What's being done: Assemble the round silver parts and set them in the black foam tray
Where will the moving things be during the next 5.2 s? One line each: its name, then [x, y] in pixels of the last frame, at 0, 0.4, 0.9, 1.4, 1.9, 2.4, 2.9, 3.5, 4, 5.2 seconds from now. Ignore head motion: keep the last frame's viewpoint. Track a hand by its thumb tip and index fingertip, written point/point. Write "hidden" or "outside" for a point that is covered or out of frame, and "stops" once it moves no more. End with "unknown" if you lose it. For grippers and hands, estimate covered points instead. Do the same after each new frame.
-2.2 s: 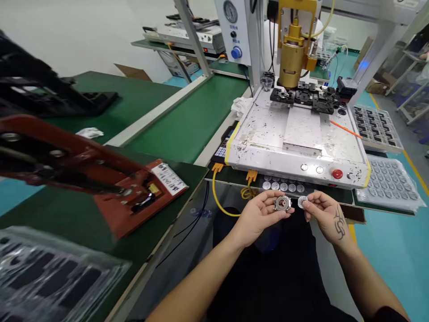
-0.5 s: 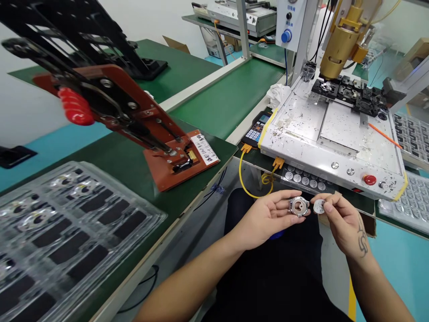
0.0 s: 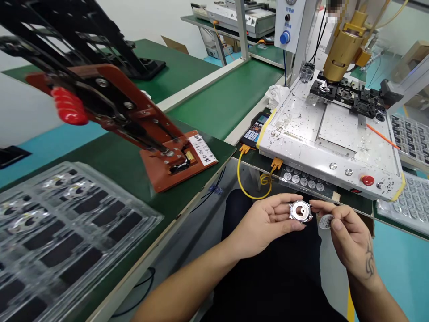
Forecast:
round silver watch case: [301, 211] [303, 213] [303, 213] [300, 209] [297, 209] [296, 208] [297, 204] [287, 195] [282, 200] [201, 156]
round silver back cover: [326, 221] [328, 222] [328, 221] [313, 210] [298, 210] [298, 209] [297, 203] [287, 196] [281, 200] [85, 186]
red-handled toggle press lever: [69, 106] [69, 106] [69, 106] [69, 106] [69, 106] [69, 106] [69, 106] [69, 106] [69, 106] outside
left hand: [306, 230]/[303, 200] [307, 228]/[304, 203] [308, 228]/[305, 204] [300, 209]/[303, 198] [299, 209]/[304, 197] [298, 210]/[304, 198] [298, 212]/[301, 196] [288, 200]/[288, 194] [286, 203]/[284, 201] unknown
right hand: [332, 220]/[332, 226] [334, 220]/[334, 227] [334, 219]/[335, 227] [319, 206]/[318, 214] [303, 206]/[305, 213] [303, 206]/[306, 213] [301, 205]/[309, 209] [289, 196]/[290, 196] [285, 201]/[287, 202] [217, 164]/[216, 148]

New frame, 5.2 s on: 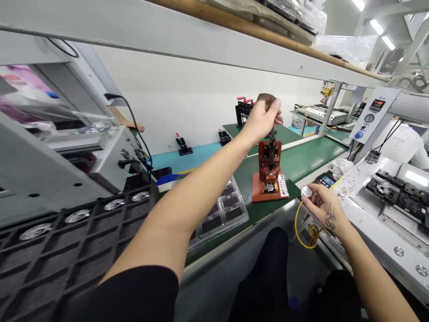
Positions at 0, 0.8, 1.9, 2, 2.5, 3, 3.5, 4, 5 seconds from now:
round silver watch case: [306, 191] [282, 183] [269, 190] stops
round silver back cover: [306, 191] [280, 183] [263, 186] [263, 186] hidden hidden hidden hidden hidden
silver watch case with back cover: [269, 187] [267, 185] [226, 185] [223, 187] [250, 198] [260, 205] [266, 208] [157, 186] [133, 211]
red-handled toggle press lever: [273, 116] [273, 127] [274, 120] [278, 136] [272, 155] stops
left hand: [280, 100]/[278, 107] [270, 191]/[269, 188] [231, 194]/[235, 181] [228, 196]/[233, 184] [251, 207]/[257, 192] [260, 212]/[266, 197] [267, 218]/[272, 199] [171, 190]/[169, 190] [186, 211]/[175, 214]
right hand: [304, 199]/[305, 189] [279, 187]/[280, 184] [278, 106]/[263, 112] [278, 122]/[265, 130] [276, 170]/[265, 164] [271, 198]/[265, 199] [273, 204]/[269, 202] [279, 229]/[279, 220] [300, 243]/[299, 239]

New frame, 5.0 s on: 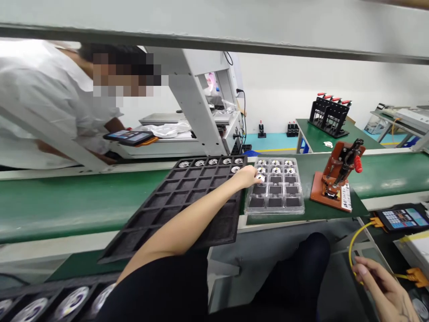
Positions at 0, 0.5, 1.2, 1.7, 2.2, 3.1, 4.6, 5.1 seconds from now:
round silver watch case: [260, 178] [392, 231] hidden hidden outside outside stops
left hand: [261, 181]/[255, 180] [364, 214]/[372, 224] outside outside outside outside outside outside
right hand: [359, 270]/[354, 263] [392, 258]/[386, 238] outside outside outside unknown

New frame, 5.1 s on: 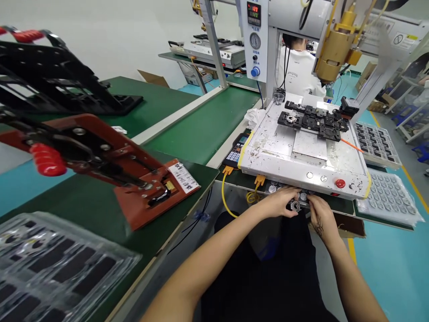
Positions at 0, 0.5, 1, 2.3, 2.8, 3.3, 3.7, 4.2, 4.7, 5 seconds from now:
round silver watch case: [295, 206] [294, 212] [297, 201] [277, 216] [277, 218] [277, 216] [274, 209] [265, 213] [262, 216] [252, 218]
round silver back cover: hidden hidden hidden [280, 218] [277, 218] [277, 215] [274, 208] [265, 212] [261, 215] [252, 219]
left hand: [296, 217]/[298, 206] [295, 222]/[298, 212] [298, 211]/[300, 200] [276, 215]/[282, 205] [276, 218]/[283, 206] [278, 224]/[283, 208] [271, 217]/[271, 197] [268, 219]/[268, 214] [265, 218]/[264, 217] [255, 216]/[256, 214]
right hand: [312, 204]/[304, 197] [305, 205]/[301, 202] [325, 212]/[325, 211] [286, 213]/[289, 220] [284, 215]/[287, 222] [283, 216]/[290, 222] [277, 213]/[278, 213] [269, 214]/[271, 211] [267, 218]/[267, 210] [260, 224]/[248, 209]

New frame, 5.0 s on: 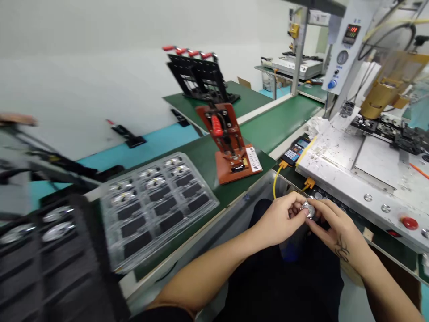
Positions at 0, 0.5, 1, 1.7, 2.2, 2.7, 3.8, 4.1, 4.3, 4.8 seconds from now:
round silver watch case: hidden hidden [230, 165] [190, 167] outside outside outside outside outside hidden
round silver back cover: hidden hidden [229, 164] [191, 165] outside hidden hidden hidden hidden hidden
round silver watch case: [308, 210] [300, 185] [261, 168] [237, 164] [233, 168] [233, 168] [233, 168] hidden hidden hidden
round silver back cover: [308, 210] [300, 185] [261, 167] [237, 163] [233, 167] [233, 167] [233, 167] hidden hidden hidden
round silver watch case: [180, 170] [180, 170] [180, 170] [180, 170] [180, 170] [180, 170] [178, 162] [262, 180] [298, 184] [399, 177]
red-handled toggle press lever: [217, 125] [213, 125] [202, 77] [202, 77] [202, 77] [205, 132] [217, 125] stops
left hand: [309, 210]/[309, 209] [245, 123]/[220, 140] [208, 134]/[209, 138] [202, 172]/[203, 164] outside outside [184, 165]/[182, 165] [251, 180]/[260, 181] [290, 185]/[300, 185] [350, 144]/[359, 128]
right hand: [309, 220]/[304, 201] [298, 191]/[299, 178] [261, 172]/[260, 163] [238, 168]/[234, 161] [236, 109]/[246, 123] [204, 116]/[200, 128] [291, 191]/[287, 188] [274, 192]/[274, 169] [290, 194]/[291, 175] [387, 184]/[390, 174]

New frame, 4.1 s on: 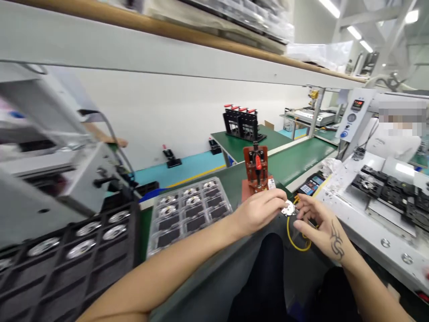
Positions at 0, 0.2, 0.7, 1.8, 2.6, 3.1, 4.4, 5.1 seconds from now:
round silver watch case: [367, 184] [367, 184] [367, 184] [354, 180] [330, 219] [349, 263] [353, 259] [344, 257]
round silver watch case: [288, 207] [322, 215] [417, 221] [364, 182] [376, 168] stops
round silver back cover: hidden hidden hidden hidden hidden [382, 272] [384, 279] [360, 270]
left hand: [280, 207]/[287, 209] [312, 214]/[320, 215] [364, 185]/[371, 171] [357, 191]/[358, 177] [336, 229]/[335, 214] [349, 276]/[357, 267] [357, 273]/[357, 254] [345, 252]/[349, 247]
right hand: [298, 220]/[297, 200] [311, 223]/[312, 206] [402, 226]/[405, 217] [361, 185]/[364, 184] outside [386, 274]/[374, 264] [386, 277]/[383, 275] [365, 266]/[366, 280]

